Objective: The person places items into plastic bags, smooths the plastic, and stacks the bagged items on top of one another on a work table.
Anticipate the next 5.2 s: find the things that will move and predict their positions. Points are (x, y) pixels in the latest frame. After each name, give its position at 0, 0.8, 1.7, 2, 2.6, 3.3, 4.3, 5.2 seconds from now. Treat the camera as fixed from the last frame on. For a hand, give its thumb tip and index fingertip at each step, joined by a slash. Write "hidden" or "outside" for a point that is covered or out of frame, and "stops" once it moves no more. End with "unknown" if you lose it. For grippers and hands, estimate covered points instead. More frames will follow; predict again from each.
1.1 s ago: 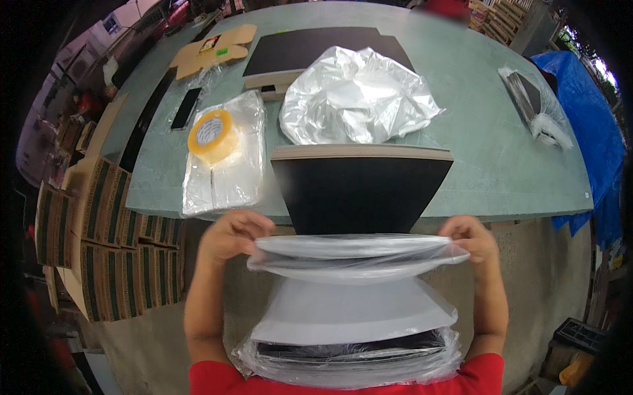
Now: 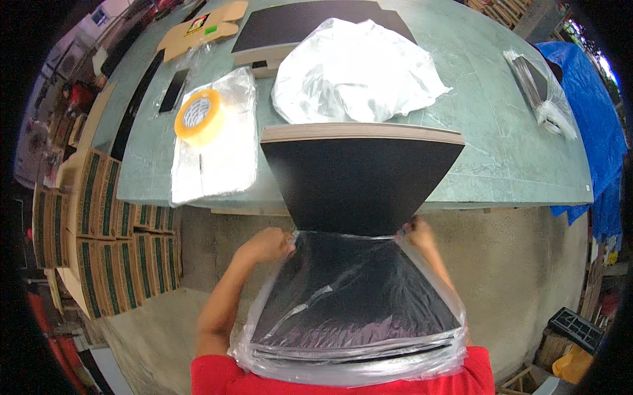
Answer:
roll of yellowish clear tape: (199, 117) (199, 117) (199, 117) (199, 117) (184, 126) (327, 250) (180, 138) (180, 138)
crumpled clear plastic bag: hidden (348, 64) (283, 75) (300, 311) (347, 251) hidden (347, 240) (351, 232)
clear plastic cover bag: (351, 296) (339, 281) (353, 314) stops
bundle of black boards: (353, 301) (336, 283) (353, 316) stops
left hand: (296, 250)/(294, 243) (367, 38)/(361, 25) (247, 40)/(238, 47) (216, 184)/(208, 205) (177, 142)/(175, 142) (275, 284)/(265, 223) (162, 156)/(160, 161) (289, 229)/(276, 165)
right hand: (407, 222)/(409, 227) (354, 255)/(349, 245) (471, 343)/(490, 345) (370, 308)/(341, 286) (354, 226)/(348, 199) (360, 288)/(357, 220) (389, 236)/(399, 229) (443, 223)/(405, 211)

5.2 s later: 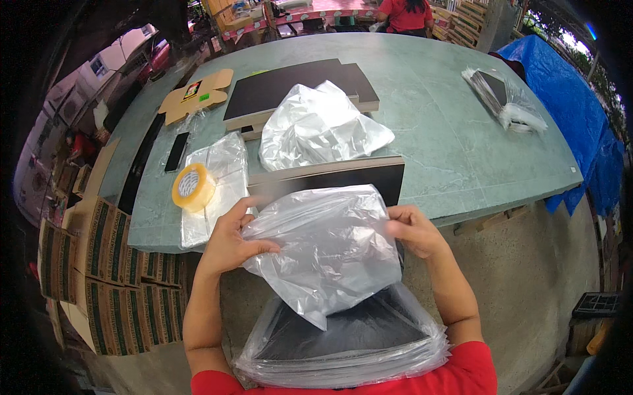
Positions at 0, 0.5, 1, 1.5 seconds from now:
crumpled clear plastic bag: (324, 247) (317, 243) (346, 246) (302, 252)
left hand: (277, 250)/(265, 203) (332, 260)/(326, 225) (278, 259)/(283, 254) (333, 245)/(324, 237)
right hand: (397, 229)/(370, 229) (350, 239)/(354, 240) (410, 208)/(398, 213) (344, 241)/(346, 240)

